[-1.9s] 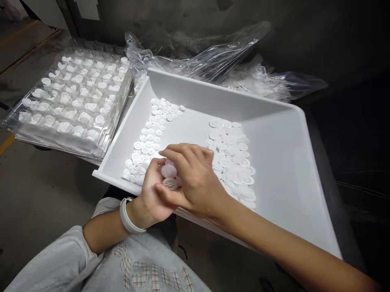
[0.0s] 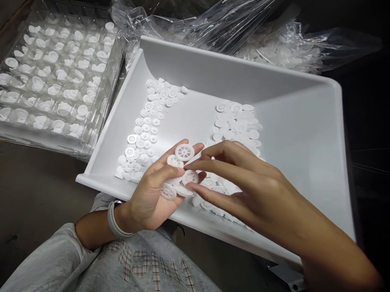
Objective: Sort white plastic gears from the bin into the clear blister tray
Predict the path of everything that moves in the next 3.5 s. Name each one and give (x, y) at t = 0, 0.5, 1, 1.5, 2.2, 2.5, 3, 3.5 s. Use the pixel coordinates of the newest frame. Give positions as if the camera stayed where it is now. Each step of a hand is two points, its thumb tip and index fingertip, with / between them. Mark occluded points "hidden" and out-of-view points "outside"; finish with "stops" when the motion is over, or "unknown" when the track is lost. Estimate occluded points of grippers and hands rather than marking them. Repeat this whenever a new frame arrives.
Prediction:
left hand: (188, 163)/(190, 140) (172, 156)/(192, 140) (171, 155)/(193, 138) (170, 155)/(190, 138) (170, 156)/(182, 139) (175, 158)/(180, 139) (175, 158)/(185, 140) (176, 159)/(187, 140)
right hand: (191, 184)/(185, 168) (208, 159)/(212, 161) (208, 189)/(193, 188) (213, 193)/(208, 196) (245, 141)/(245, 142) (276, 131)/(282, 152) (210, 173)/(202, 158) (202, 181)/(197, 165)

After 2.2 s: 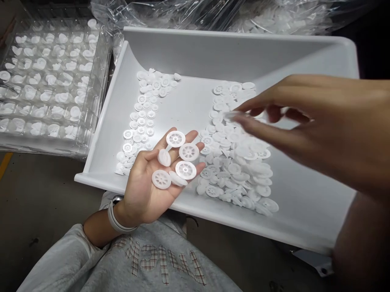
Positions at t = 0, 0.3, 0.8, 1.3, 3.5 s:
left hand: (162, 145)/(175, 128) (166, 147)/(173, 128) (167, 147)/(177, 128) (168, 147)/(180, 128) (160, 145)/(186, 125)
right hand: (237, 120)/(239, 121) (277, 106)/(287, 129) (204, 157)/(195, 143) (195, 167)/(190, 151) (197, 186)/(185, 173)

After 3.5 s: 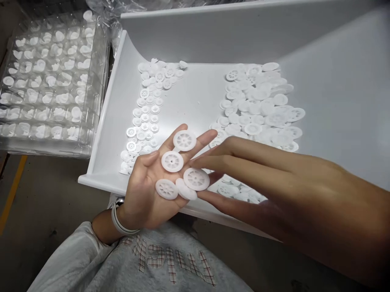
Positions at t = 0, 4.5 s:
handful of white plastic gears: (181, 168) (167, 147)
left hand: (162, 144)/(192, 120) (151, 140)/(162, 123)

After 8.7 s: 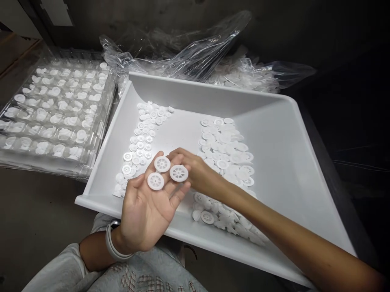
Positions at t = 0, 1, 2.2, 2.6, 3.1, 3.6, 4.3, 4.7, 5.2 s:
handful of white plastic gears: (166, 173) (158, 171) (159, 169) (158, 173) (159, 174) (161, 176) stops
left hand: (147, 168)/(159, 150) (139, 166)/(150, 147) (139, 164)/(148, 145) (140, 165)/(153, 146) (139, 167)/(152, 145) (139, 168)/(153, 146) (140, 170)/(154, 147) stops
right hand: (168, 166)/(167, 159) (178, 193)/(170, 190) unknown

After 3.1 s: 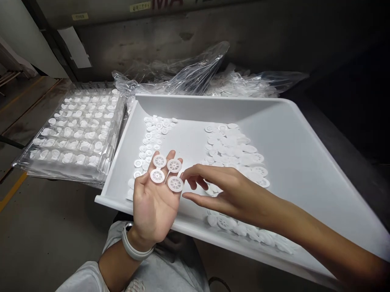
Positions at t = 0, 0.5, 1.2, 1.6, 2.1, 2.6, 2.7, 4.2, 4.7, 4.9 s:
handful of white plastic gears: (167, 173) (169, 174) (170, 175) (170, 175) (170, 174) (169, 172) (169, 172) (195, 188) (192, 198) (192, 200)
left hand: (149, 166)/(159, 149) (149, 167)/(160, 150) (150, 169)/(161, 150) (151, 170)/(161, 152) (152, 170)/(160, 152) (153, 169)/(161, 152) (153, 169)/(162, 153) (202, 215)/(215, 179) (165, 194)/(164, 172) (131, 181)/(126, 211)
right hand: (185, 194)/(184, 183) (184, 193)/(184, 185) (186, 195)/(187, 187) (185, 193)/(186, 187) (184, 192)/(186, 186) (187, 190)/(191, 179) (187, 188)/(191, 177) (208, 185)/(183, 158) (217, 182)/(203, 156) (216, 183)/(206, 157)

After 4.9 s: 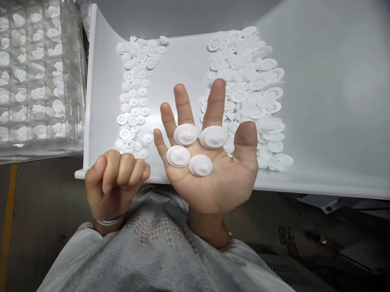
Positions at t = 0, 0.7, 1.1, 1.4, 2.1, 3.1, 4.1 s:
handful of white plastic gears: (194, 148) (191, 151) (190, 155) (191, 159) (184, 162) (193, 158) (193, 166)
left hand: (97, 154)/(107, 191) (98, 211)/(120, 214) (97, 151)/(94, 143) (100, 152)/(99, 147) (75, 152)/(74, 154) (64, 163)/(68, 171) (71, 160)/(75, 169)
right hand: (234, 117)/(215, 81) (227, 122)/(202, 79) (260, 121)/(218, 92) (276, 127)/(223, 91) (246, 130)/(199, 100) (239, 136)/(204, 104) (285, 143)/(231, 98)

